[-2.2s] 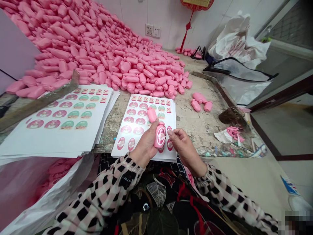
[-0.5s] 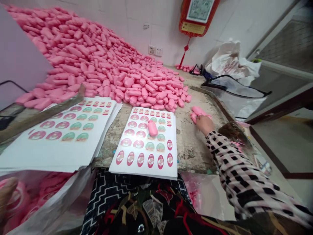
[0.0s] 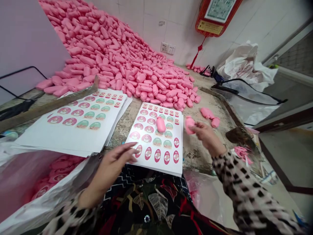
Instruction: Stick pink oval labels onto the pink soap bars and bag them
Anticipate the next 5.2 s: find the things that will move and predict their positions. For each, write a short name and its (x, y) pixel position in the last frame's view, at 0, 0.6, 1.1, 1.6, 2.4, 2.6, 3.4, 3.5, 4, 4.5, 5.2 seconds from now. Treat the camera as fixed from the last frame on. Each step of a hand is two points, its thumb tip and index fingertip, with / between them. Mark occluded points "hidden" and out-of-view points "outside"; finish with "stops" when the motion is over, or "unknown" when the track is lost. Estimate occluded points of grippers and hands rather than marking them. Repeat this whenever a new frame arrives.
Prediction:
pink soap bar: (189, 125) (161, 152) (172, 150) (172, 152) (172, 153) (172, 154) (171, 155) (171, 155) (170, 155) (162, 145) (162, 146)
pink oval label: (177, 142) (177, 142) (177, 142) (177, 142) (177, 142) (177, 142) (176, 142) (177, 142) (183, 136) (167, 145) (164, 147)
left hand: (134, 151)/(135, 143) (168, 156)/(167, 156) (176, 154)/(178, 144) (174, 154)/(179, 144) (175, 157)/(180, 148) (174, 157)/(180, 148) (173, 162)/(180, 151) (173, 161)/(181, 151) (176, 159)/(181, 148) (161, 128)/(173, 135) (164, 130)/(173, 136)
right hand: (189, 126)/(189, 126) (185, 139)/(183, 139) (183, 139)/(183, 141) (184, 139)/(183, 140) (182, 140)/(181, 142) (181, 138)/(181, 140) (179, 140)/(182, 141) (179, 139)/(182, 142) (187, 134)/(189, 137) (172, 143)/(176, 146) (169, 144)/(172, 148)

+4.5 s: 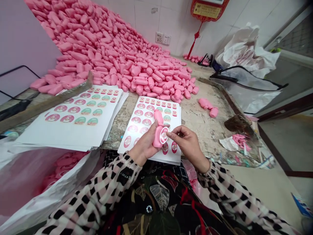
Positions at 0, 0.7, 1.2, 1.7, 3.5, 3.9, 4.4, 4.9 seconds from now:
pink soap bar: (214, 112) (214, 112) (214, 112) (214, 112) (191, 119) (152, 149) (171, 161) (170, 164)
left hand: (158, 120)/(170, 126) (160, 122)/(170, 127) (158, 121)/(170, 127) (169, 147)/(167, 131) (112, 152)/(118, 149) (161, 147)/(163, 142) (169, 165)/(175, 156) (168, 167)/(178, 156)
right hand: (169, 134)/(173, 136) (165, 135)/(169, 138) (166, 135)/(168, 139) (167, 139)/(169, 137) (185, 126)/(184, 120) (175, 148)/(172, 139) (182, 144)/(181, 146) (182, 145)/(181, 146)

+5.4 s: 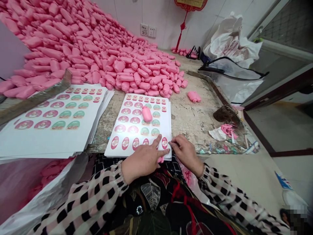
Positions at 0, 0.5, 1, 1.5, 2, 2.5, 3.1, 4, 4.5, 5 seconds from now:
pink soap bar: (160, 159) (160, 160) (160, 160) (160, 160) (160, 161) (141, 148) (138, 148) (141, 149) (145, 148) (145, 146)
pink oval label: (164, 143) (164, 143) (164, 143) (164, 143) (169, 137) (148, 144) (144, 146) (145, 148) (149, 149) (148, 145)
left hand: (158, 164)/(170, 151) (158, 164)/(169, 151) (159, 165)/(170, 151) (159, 165)/(171, 151) (159, 164)/(170, 151) (142, 128)/(154, 133) (136, 127)/(152, 131) (140, 129)/(154, 133) (152, 139)/(155, 137) (146, 134)/(155, 138)
right hand: (172, 143)/(171, 145) (170, 138)/(170, 140) (171, 142)/(172, 143) (168, 142)/(172, 144) (173, 136)/(177, 138) (155, 142)/(159, 144) (149, 143)/(154, 145) (151, 144)/(155, 141) (153, 136)/(156, 139) (155, 136)/(155, 137)

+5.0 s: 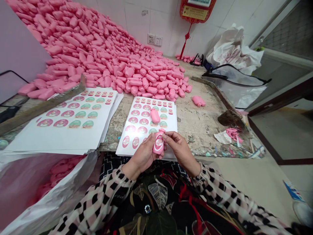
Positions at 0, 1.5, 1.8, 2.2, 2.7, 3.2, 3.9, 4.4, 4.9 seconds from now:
pink soap bar: (155, 116) (154, 115) (151, 122) (139, 153) (160, 161) (158, 163) (161, 164) (162, 162) (162, 161)
right hand: (165, 136)/(164, 137) (154, 117)/(158, 111) (152, 123)/(155, 117) (161, 150)/(157, 144) (171, 142)/(171, 143) (171, 143)/(170, 144) (170, 145)/(169, 146) (170, 143)/(169, 144) (171, 143)/(171, 144)

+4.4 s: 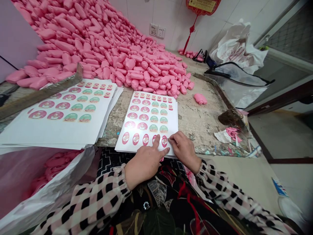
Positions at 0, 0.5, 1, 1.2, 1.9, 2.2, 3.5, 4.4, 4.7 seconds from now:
pink soap bar: (162, 159) (162, 158) (161, 159) (162, 160) (162, 159) (162, 159) hidden (146, 145) (147, 145)
pink oval label: (164, 141) (164, 141) (164, 141) (164, 141) (164, 141) (164, 141) (166, 140) (156, 142) (150, 145)
left hand: (159, 161)/(169, 148) (160, 163)/(169, 148) (158, 161)/(170, 148) (158, 161)/(171, 148) (158, 160)/(171, 148) (159, 160)/(170, 149) (159, 160)/(172, 147) (143, 127)/(155, 132) (143, 128)/(155, 132)
right hand: (171, 140)/(170, 141) (172, 140)/(172, 141) (171, 143)/(171, 145) (172, 145)/(171, 146) (172, 143)/(171, 144) (172, 141)/(171, 142) (170, 138)/(172, 140) (163, 138)/(165, 140) (155, 141)/(158, 143)

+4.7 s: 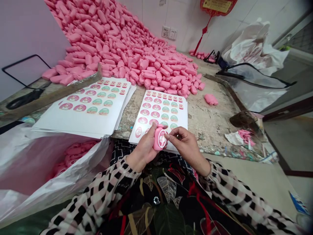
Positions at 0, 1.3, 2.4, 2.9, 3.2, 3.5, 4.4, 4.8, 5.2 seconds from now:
pink soap bar: (210, 99) (210, 99) (210, 95) (197, 108) (197, 110) (178, 127) (160, 147) (164, 153) (165, 153)
pink soap bar: (214, 101) (214, 101) hidden (202, 105) (204, 108) stops
left hand: (156, 122)/(167, 127) (171, 141)/(168, 129) unknown
right hand: (167, 135)/(170, 137) (171, 137)/(170, 137) (208, 95)/(215, 94) (195, 111)/(199, 107) (194, 114)/(198, 112) (181, 131)/(176, 127) (177, 135)/(175, 131) (173, 133)/(173, 134) (172, 134)/(172, 136)

